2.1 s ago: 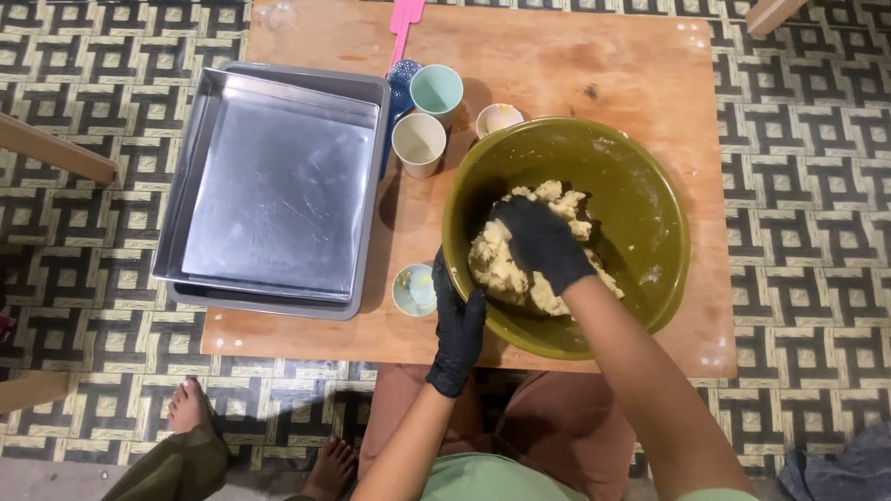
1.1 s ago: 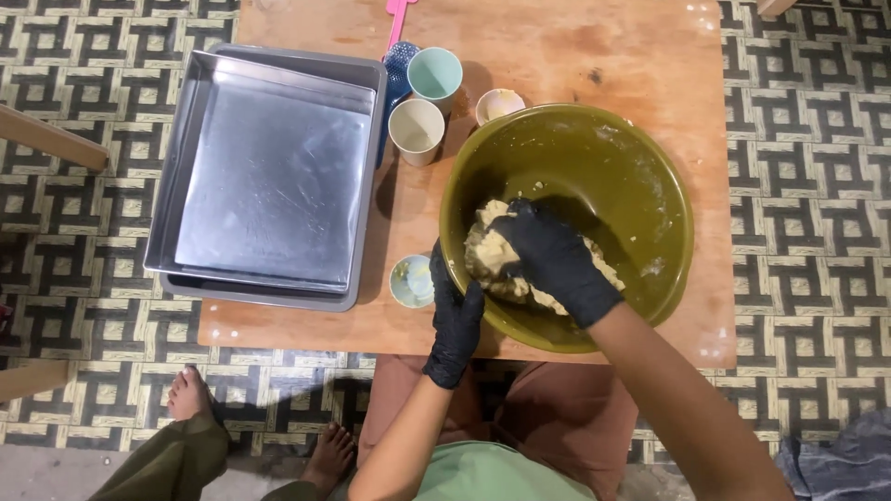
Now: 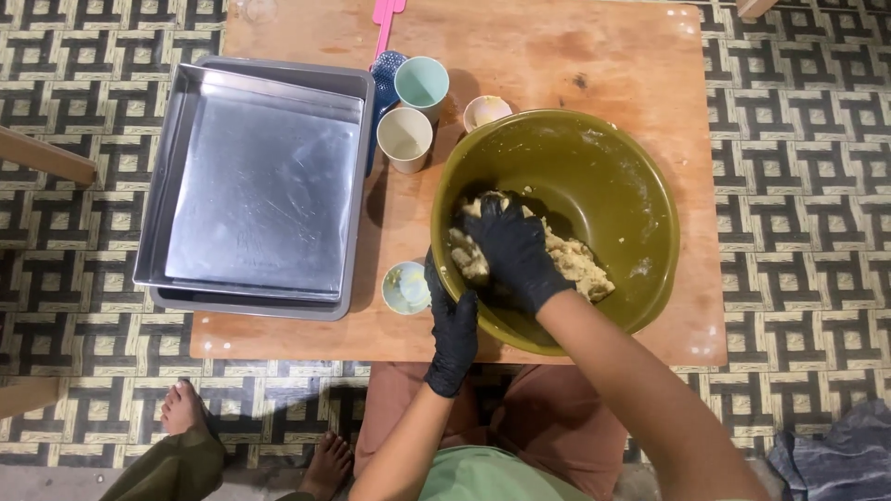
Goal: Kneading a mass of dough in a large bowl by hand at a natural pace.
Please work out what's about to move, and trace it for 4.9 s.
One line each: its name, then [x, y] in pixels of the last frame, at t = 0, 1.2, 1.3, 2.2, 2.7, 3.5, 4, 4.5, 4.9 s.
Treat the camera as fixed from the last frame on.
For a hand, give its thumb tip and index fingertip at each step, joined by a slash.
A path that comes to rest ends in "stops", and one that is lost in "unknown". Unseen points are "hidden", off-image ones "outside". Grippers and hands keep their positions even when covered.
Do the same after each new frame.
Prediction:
pale yellow dough: [529, 250] [523, 244] [524, 238] [539, 246] [537, 245] [546, 232] [540, 232] [529, 235] [532, 239]
right hand: [453, 239]/[481, 204] [487, 204]/[497, 174] [486, 202]/[497, 167] [557, 310]/[536, 251] [546, 250]/[533, 212] [488, 257]/[472, 227] [492, 251]/[477, 220] [541, 274]/[558, 208] [538, 260]/[562, 203]

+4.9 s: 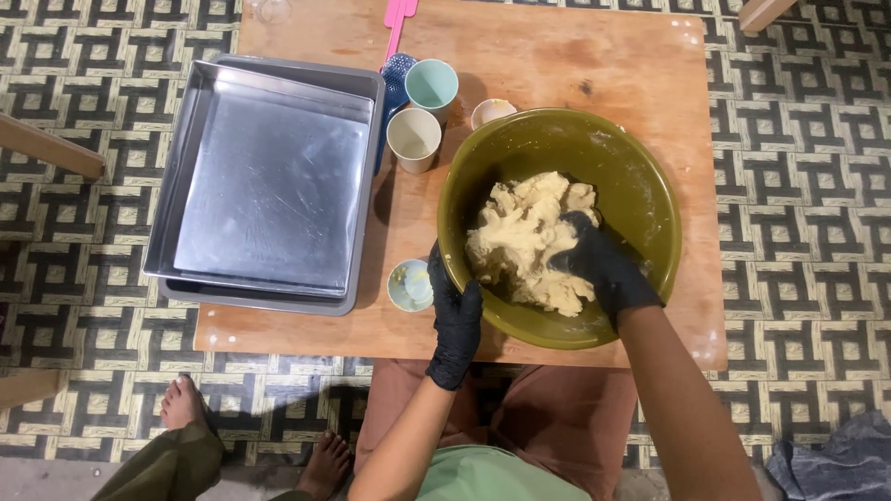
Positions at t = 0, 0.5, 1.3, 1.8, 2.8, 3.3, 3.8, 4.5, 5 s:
pale yellow dough: [536, 239] [538, 229] [533, 237] [529, 235] [526, 234] [532, 227] [528, 224] stops
right hand: [542, 259]/[566, 204] [477, 258]/[487, 245] [493, 278]/[493, 218] [550, 279]/[556, 249] [559, 219]/[539, 228] [495, 290]/[475, 234] [497, 218]/[476, 198] [491, 203]/[486, 171] [455, 225]/[483, 183]

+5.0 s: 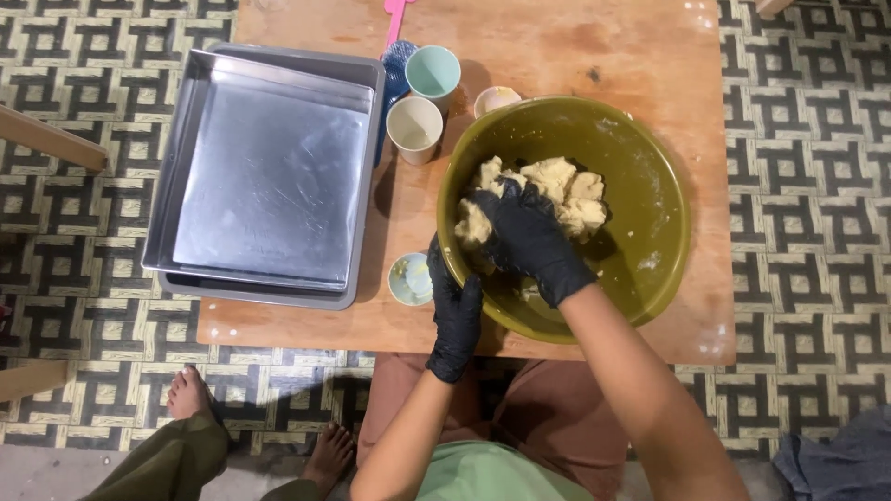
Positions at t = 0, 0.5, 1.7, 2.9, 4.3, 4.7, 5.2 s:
pale yellow dough: [533, 209] [532, 222] [532, 223] [528, 221] [519, 234] stops
right hand: [457, 216]/[486, 172] [543, 298]/[531, 223] [518, 304]/[511, 224] [542, 283]/[511, 228] [524, 171]/[532, 166] [514, 272]/[507, 232] [507, 242]/[506, 210]

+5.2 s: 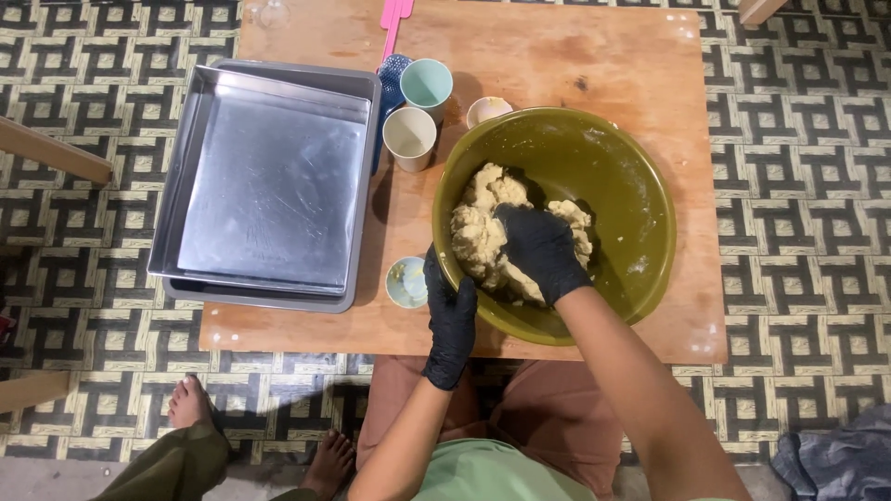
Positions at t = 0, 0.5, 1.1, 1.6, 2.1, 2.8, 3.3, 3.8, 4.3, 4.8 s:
pale yellow dough: [518, 235] [513, 235] [515, 239] [510, 244] [513, 240] [516, 249] [522, 260] [523, 259] [529, 255] [523, 245]
right hand: [502, 245]/[501, 214] [550, 279]/[518, 212] [529, 196]/[534, 156] [478, 195]/[474, 178] [524, 277]/[521, 262] [502, 180]/[480, 174] [517, 277]/[514, 263] [495, 210]/[468, 215] [529, 311]/[500, 273] [513, 221]/[515, 196]

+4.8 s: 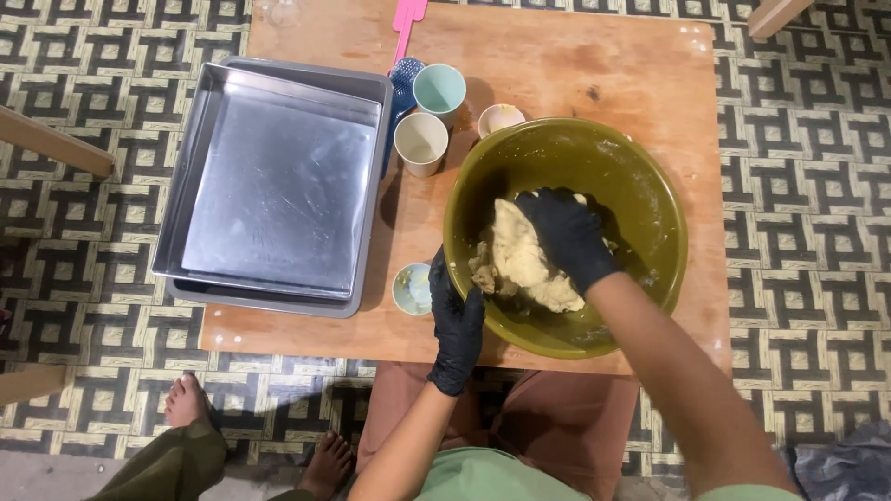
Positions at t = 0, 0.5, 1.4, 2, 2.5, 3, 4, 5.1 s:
pale yellow dough: [532, 253] [533, 245] [545, 235] [529, 243] [529, 239] [524, 236] [534, 252] [551, 242]
right hand: [523, 228]/[525, 203] [518, 264]/[502, 220] [501, 280]/[486, 235] [553, 256]/[521, 207] [529, 270]/[534, 212] [505, 199]/[499, 177] [548, 253]/[547, 240] [480, 263]/[473, 255]

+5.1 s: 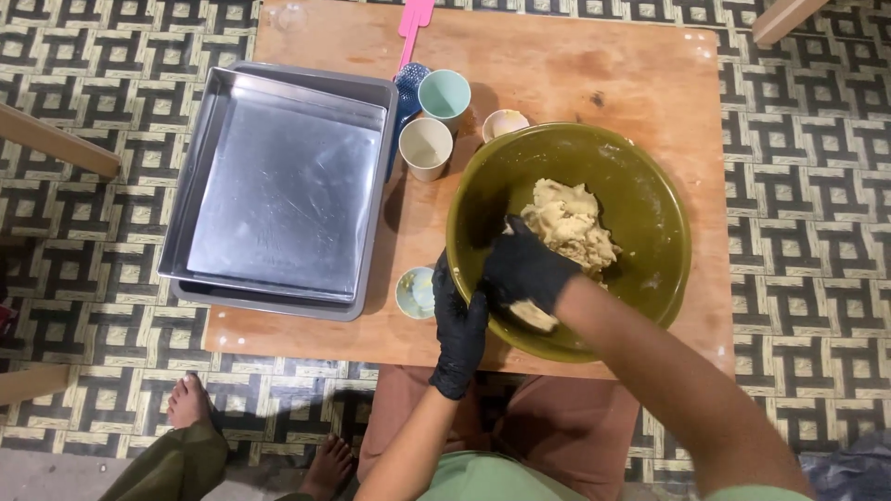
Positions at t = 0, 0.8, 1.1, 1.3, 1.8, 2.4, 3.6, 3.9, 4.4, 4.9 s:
pale yellow dough: [554, 248] [551, 250] [551, 248] [553, 249] [555, 253] [547, 271] [544, 256] [536, 263] [544, 273] [545, 262]
right hand: [482, 269]/[476, 260] [554, 257]/[561, 219] [551, 240]/[548, 210] [544, 269]/[549, 238] [571, 184]/[578, 177] [527, 298]/[528, 269] [563, 183]/[559, 176] [479, 191]/[492, 190] [530, 320]/[518, 291] [497, 246]/[499, 235]

